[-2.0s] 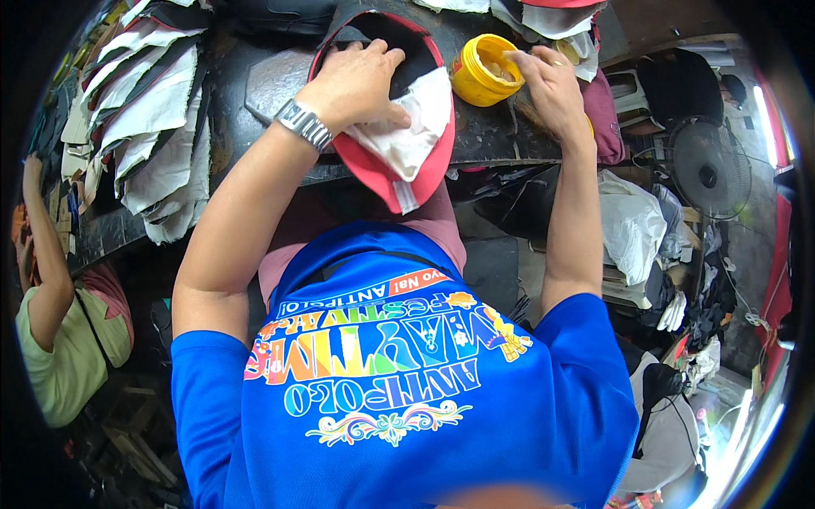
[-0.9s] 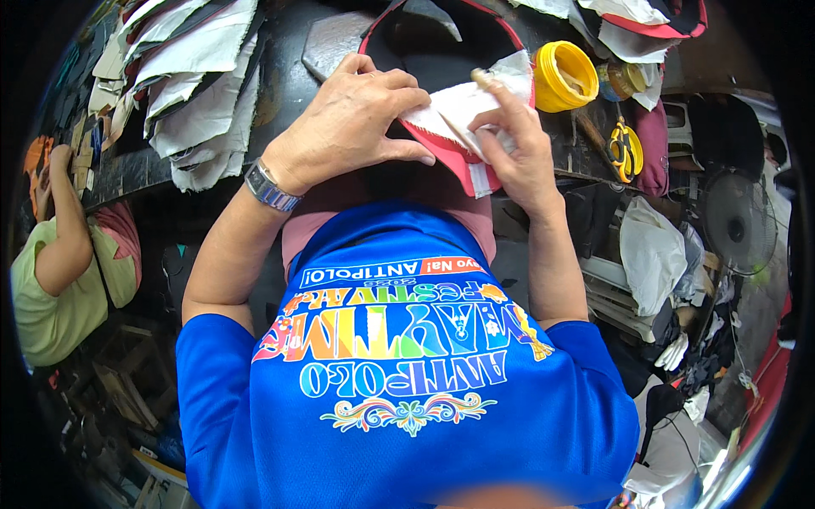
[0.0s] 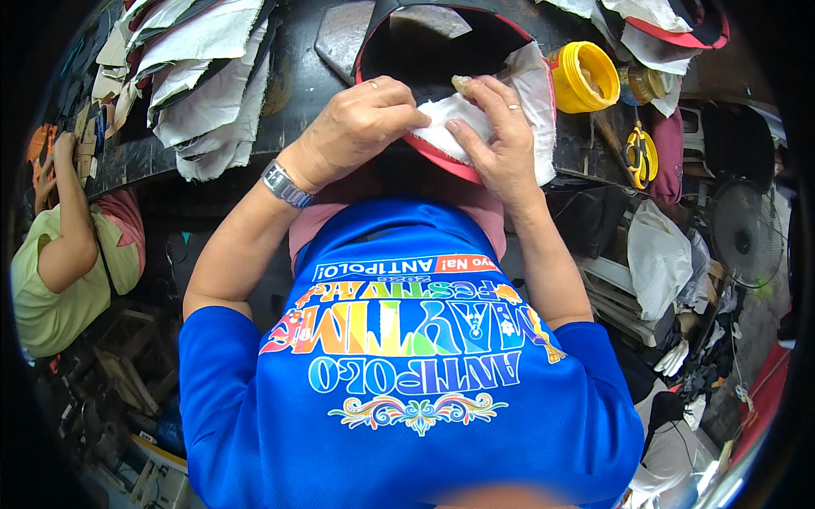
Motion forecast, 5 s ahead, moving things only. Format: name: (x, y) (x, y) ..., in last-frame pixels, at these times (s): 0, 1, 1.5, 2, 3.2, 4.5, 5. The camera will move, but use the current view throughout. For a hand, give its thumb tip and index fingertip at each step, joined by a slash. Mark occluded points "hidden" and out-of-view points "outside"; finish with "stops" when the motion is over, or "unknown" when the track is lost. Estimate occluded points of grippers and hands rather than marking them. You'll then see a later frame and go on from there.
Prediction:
red and black shoe upper with white lining: (456, 87) (453, 88) (452, 91) (456, 83) outside hidden hidden
red and black shoe upper with white lining: hidden hidden hidden hidden outside (393, 19) (455, 72)
left hand: (407, 126)/(422, 118) (381, 143)/(388, 131) (380, 98)/(381, 73) (381, 81)/(384, 47) (392, 119)/(395, 105) (318, 104)/(305, 38) (421, 73)/outside
right hand: (453, 125)/(458, 85) (424, 158)/(415, 121) (408, 171)/(387, 139) (423, 236)/(416, 186) unknown

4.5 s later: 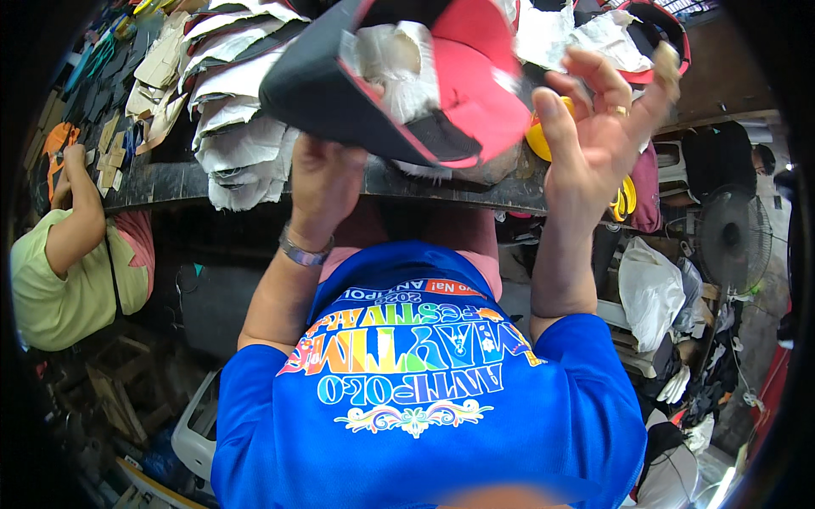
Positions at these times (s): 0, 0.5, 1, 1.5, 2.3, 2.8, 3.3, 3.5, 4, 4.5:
red and black shoe upper with white lining: (401, 83) (453, 132) (434, 134) (423, 132) (435, 145) (436, 150) (444, 154) (447, 154) (445, 161) (445, 162)
left hand: (355, 152)/(347, 97) (432, 132)/(427, 73) (415, 109)/(410, 83) (444, 171)/(457, 171) (420, 141)/(416, 135) (437, 170)/(435, 153) (428, 177)/(437, 140) (427, 153)/(432, 135) (432, 208)/(427, 197) (452, 174)/(465, 136)
right hand: (531, 91)/(661, 56) (508, 146)/(551, 105) (505, 148)/(553, 110) (485, 162)/(506, 127) (487, 149)/(531, 100) (457, 175)/(437, 144) (474, 197)/(456, 153) (468, 203)/(468, 142) (489, 200)/(477, 144) (520, 206)/(533, 178)

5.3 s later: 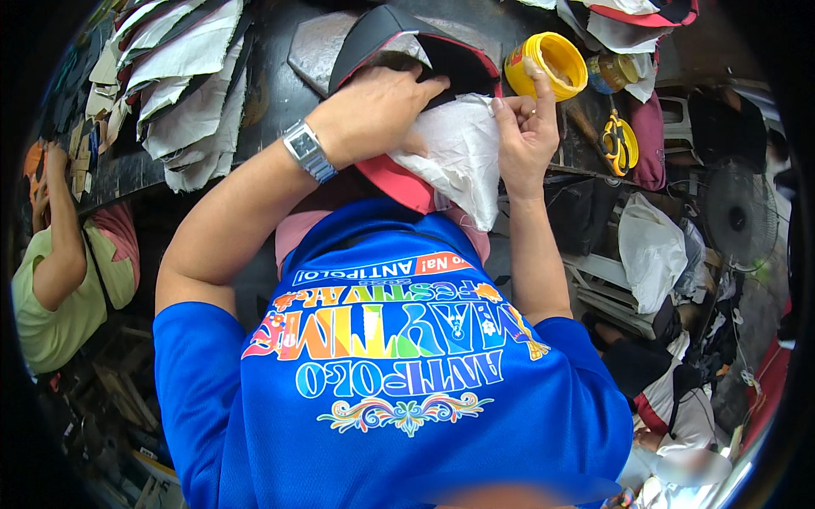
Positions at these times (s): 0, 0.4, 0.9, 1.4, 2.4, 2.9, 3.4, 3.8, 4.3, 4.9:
red and black shoe upper with white lining: (423, 108) (421, 109) (423, 111) (433, 110) (433, 109) (430, 111) (430, 111) (445, 95) (453, 82) (458, 83)
left hand: (418, 141)/(445, 79) (425, 147)/(470, 102) (428, 147)/(475, 93) (425, 142)/(481, 86) (422, 136)/(485, 73) (420, 135)/(484, 69) (419, 137)/(483, 68) (436, 109)/(491, 40) (448, 107)/(491, 33) (454, 106)/(491, 33)
right hand: (496, 103)/(530, 64) (492, 123)/(529, 72) (494, 90)/(527, 49) (563, 52)/(567, 59) (469, 125)/(489, 96) (464, 123)/(471, 91) (470, 119)/(476, 91) (588, 146)/(600, 109) (509, 88)/(517, 69) (628, 123)/(609, 87)

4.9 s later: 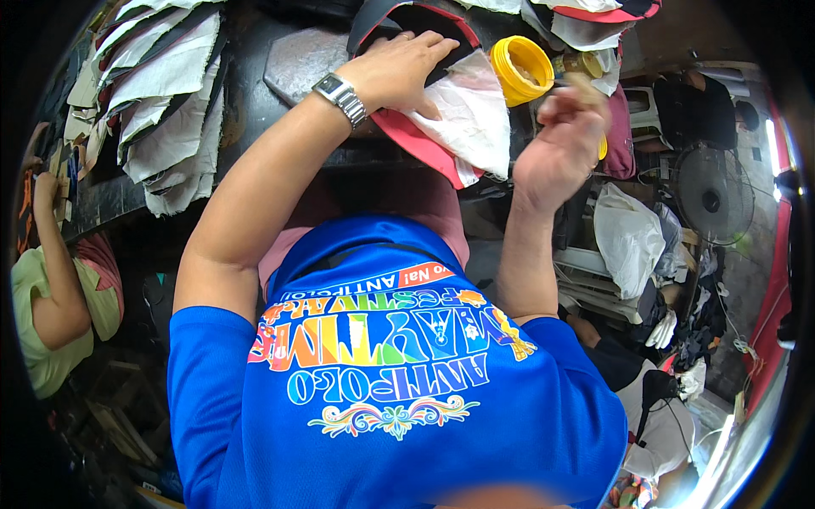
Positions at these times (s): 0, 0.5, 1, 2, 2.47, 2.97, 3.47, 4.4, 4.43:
red and black shoe upper with white lining: (428, 92) (407, 96) (400, 98) (400, 107) (396, 111) (396, 111) (397, 96) outside outside
left hand: (426, 115)/(459, 40) (376, 125)/(387, 82) (368, 130)/(378, 121) (348, 154)/(350, 145) (334, 161)/(342, 148) (317, 114)/(298, 71) (319, 90)/(300, 43) (329, 127)/(333, 110) (329, 127)/(333, 112)
right hand: (595, 117)/(575, 84) (440, 111)/(449, 62) (431, 130)/(420, 91) (371, 178)/(374, 128) (365, 185)/(355, 143) (365, 179)/(338, 151) (399, 259)/(366, 184) outside outside

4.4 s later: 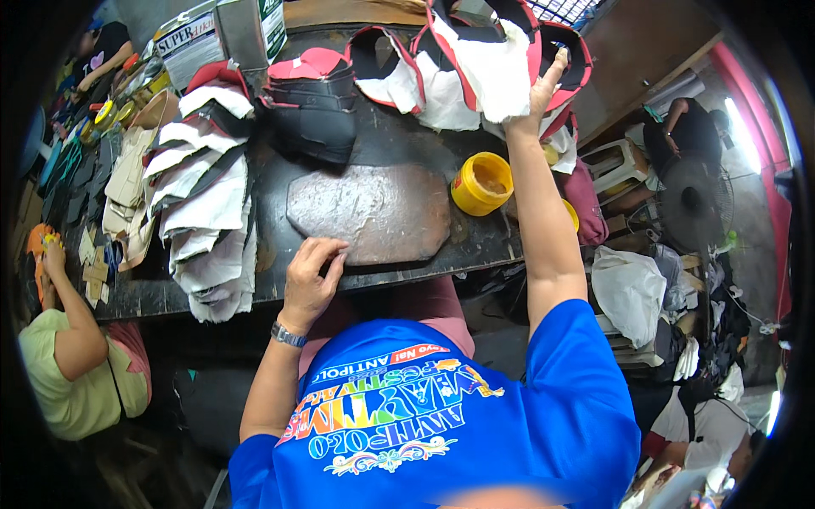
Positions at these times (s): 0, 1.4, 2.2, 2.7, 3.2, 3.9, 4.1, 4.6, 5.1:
red and black shoe upper with white lining: (486, 57) (427, 113) stops
red and black shoe upper with white lining: (309, 79) (309, 79) (349, 52) (337, 186) (366, 233) (371, 217) (364, 222) (353, 233) (346, 238)
left hand: (342, 255)/(343, 243) (350, 258)/(350, 251) (350, 258)/(345, 242) (296, 226)/(287, 203) (271, 200)/(306, 190) (368, 224)/(358, 185) (358, 225)/(348, 200) (359, 234)/(354, 224) (363, 287)/(366, 282)
right hand: (510, 67)/(555, 50) (344, 67)/(327, 30) outside (409, 188)/(442, 125) (364, 238)/(384, 154) (399, 202)/(426, 142) (397, 184)/(391, 125) (396, 199)/(400, 148) (383, 233)/(405, 161)

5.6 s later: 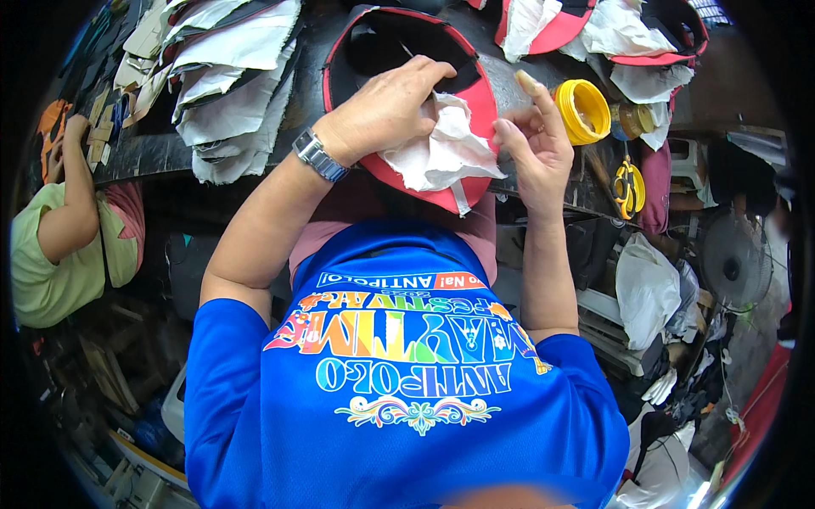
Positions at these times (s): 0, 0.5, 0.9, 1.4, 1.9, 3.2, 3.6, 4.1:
red and black shoe upper with white lining: (413, 108) (416, 109) (426, 112) (437, 111) stops
left hand: (426, 113)/(450, 73) (426, 123)/(450, 66) (434, 132)/(466, 94) (452, 132)/(477, 81) (455, 131)/(477, 71) (453, 131)/(465, 64) (450, 136)/(458, 65) (449, 137)/(456, 62)
right hand: (492, 135)/(518, 76) (484, 100)/(530, 45) (492, 92)/(541, 46) (590, 96)/(590, 103) (610, 100)/(614, 131) (459, 130)/(451, 102) (472, 119)/(475, 92) (514, 101)/(532, 76)

